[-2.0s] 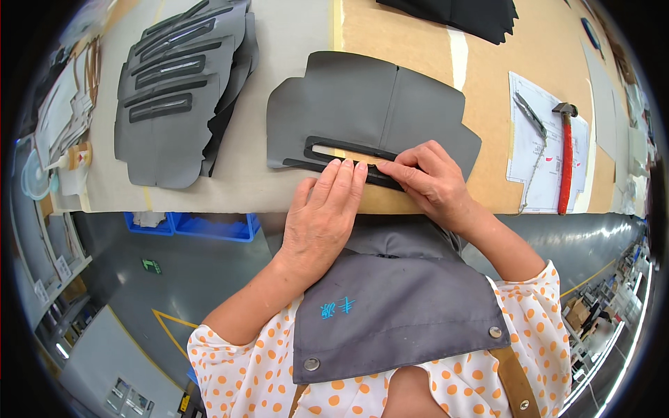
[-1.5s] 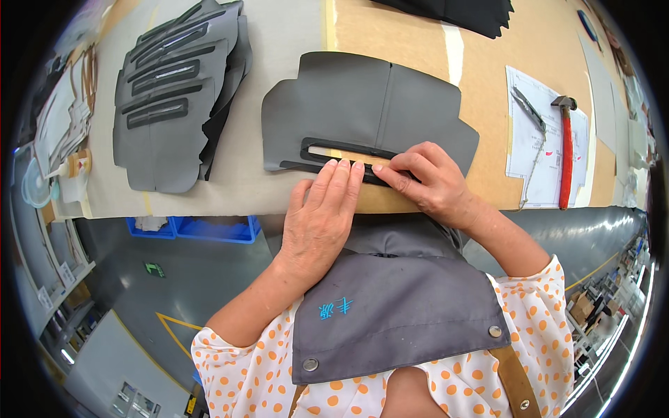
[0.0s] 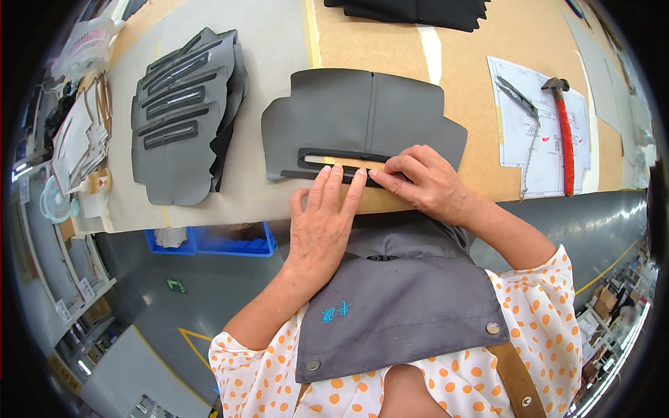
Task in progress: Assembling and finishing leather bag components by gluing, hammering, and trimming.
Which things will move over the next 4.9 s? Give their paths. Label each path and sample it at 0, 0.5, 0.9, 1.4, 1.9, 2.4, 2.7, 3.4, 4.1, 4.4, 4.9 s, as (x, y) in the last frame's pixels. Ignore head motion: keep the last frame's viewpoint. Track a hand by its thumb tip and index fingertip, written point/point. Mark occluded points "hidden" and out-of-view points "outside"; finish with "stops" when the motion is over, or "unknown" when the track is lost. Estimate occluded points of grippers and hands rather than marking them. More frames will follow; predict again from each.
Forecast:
left hand: (327, 211)/(360, 171) (342, 207)/(361, 171) (349, 208)/(360, 172) (350, 208)/(371, 172) (363, 209)/(380, 177) (366, 213)/(382, 180) (369, 214)/(387, 181) (377, 212)/(398, 180) (380, 214)/(396, 184) (354, 214)/(376, 189) (333, 206)/(358, 175)
right hand: (400, 189)/(377, 173) (397, 190)/(378, 173) (403, 180)/(389, 168) (412, 187)/(391, 174) (418, 189)/(396, 172) (423, 193)/(403, 175) (426, 192)/(408, 174) (430, 191)/(414, 182) (436, 198)/(417, 183) (413, 185)/(399, 166) (395, 196)/(373, 173)

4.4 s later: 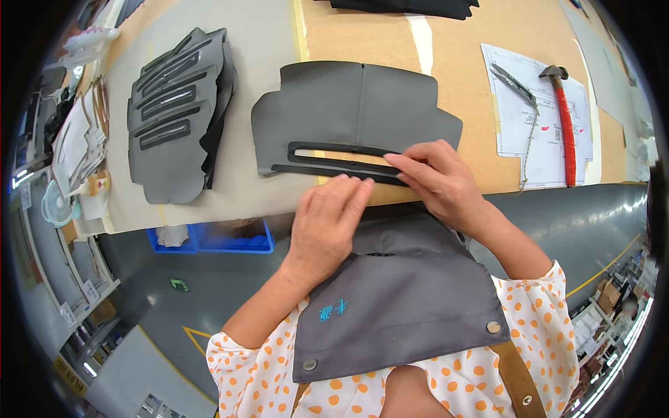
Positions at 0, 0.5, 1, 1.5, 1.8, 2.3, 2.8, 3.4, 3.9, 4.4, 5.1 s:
red-handled hammer: (566, 119) (566, 119) (566, 119) (563, 115) (560, 112) (546, 118) (438, 161) (412, 154) (445, 160) (440, 146) (543, 108)
left hand: (347, 208)/(368, 182) (326, 200)/(350, 168) (316, 207)/(341, 170) (317, 206)/(347, 167) (316, 204)/(350, 166) (325, 198)/(347, 168) (318, 182)/(317, 159) (316, 181)/(320, 160) (315, 182)/(321, 161) (313, 182)/(320, 162) (354, 142)/(345, 135)
right hand: (406, 177)/(391, 157) (389, 189)/(365, 166) (431, 149)/(414, 129) (555, 114)/(569, 112) (556, 110)/(564, 110) (535, 133)/(528, 115) (441, 192)/(431, 149) (430, 175)/(399, 139) (437, 185)/(420, 146) (445, 168)/(425, 133) (400, 164)/(374, 147)

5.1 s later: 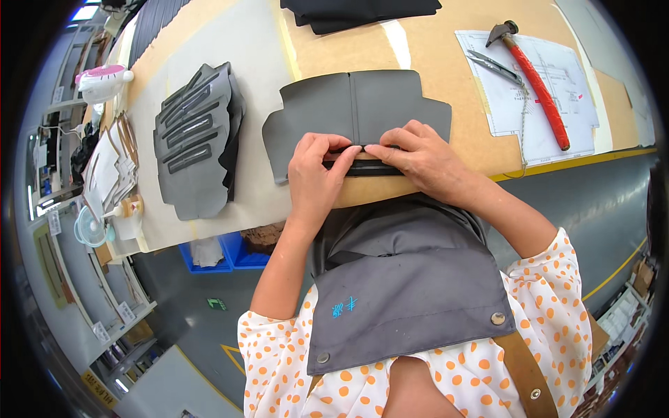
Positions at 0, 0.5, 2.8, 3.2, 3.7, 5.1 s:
grey and black slotted leather panel: (355, 120) (359, 123) (371, 154) (370, 154) (379, 141) outside
left hand: (354, 147)/(346, 142) (358, 154)/(340, 147) (348, 117)/(335, 109) (348, 117)/(332, 108) (327, 139)/(315, 132) (343, 70)/(333, 51)
right hand: (401, 161)/(373, 148) (405, 175)/(378, 159) (400, 130)/(371, 114) (403, 124)/(374, 112) (405, 88)/(412, 81) (302, 8)/(301, 3)

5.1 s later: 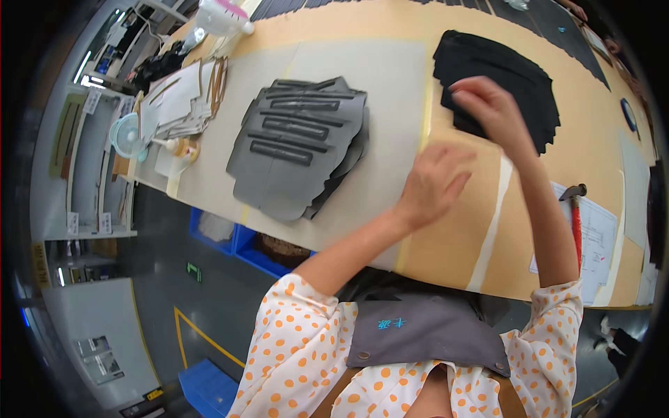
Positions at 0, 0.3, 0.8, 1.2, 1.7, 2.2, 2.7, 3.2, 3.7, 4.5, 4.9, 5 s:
grey leather panel with black trim: (278, 170) (278, 170) (277, 180) (436, 220) (450, 240) (449, 243) (448, 246) (424, 234) (419, 234) stops
left hand: (464, 173)/(467, 153) (384, 224)/(390, 216) (352, 236)/(353, 230) (402, 239)/(407, 223) (415, 220)/(420, 193) (415, 223)/(417, 193) (412, 225)/(416, 194) (392, 195)/(402, 170) (387, 195)/(407, 176) (398, 207)/(423, 187) (408, 212)/(431, 192) (409, 213)/(431, 192)
right hand: (461, 97)/(460, 89) (343, 143)/(346, 137) (311, 164)/(315, 158) (507, 197)/(503, 196) (459, 199)/(464, 194) (442, 196)/(432, 182) (432, 205)/(420, 181) (427, 192)/(426, 173) (435, 197)/(420, 183) (448, 206)/(441, 192) (456, 214)/(442, 199) (456, 215)/(441, 199)

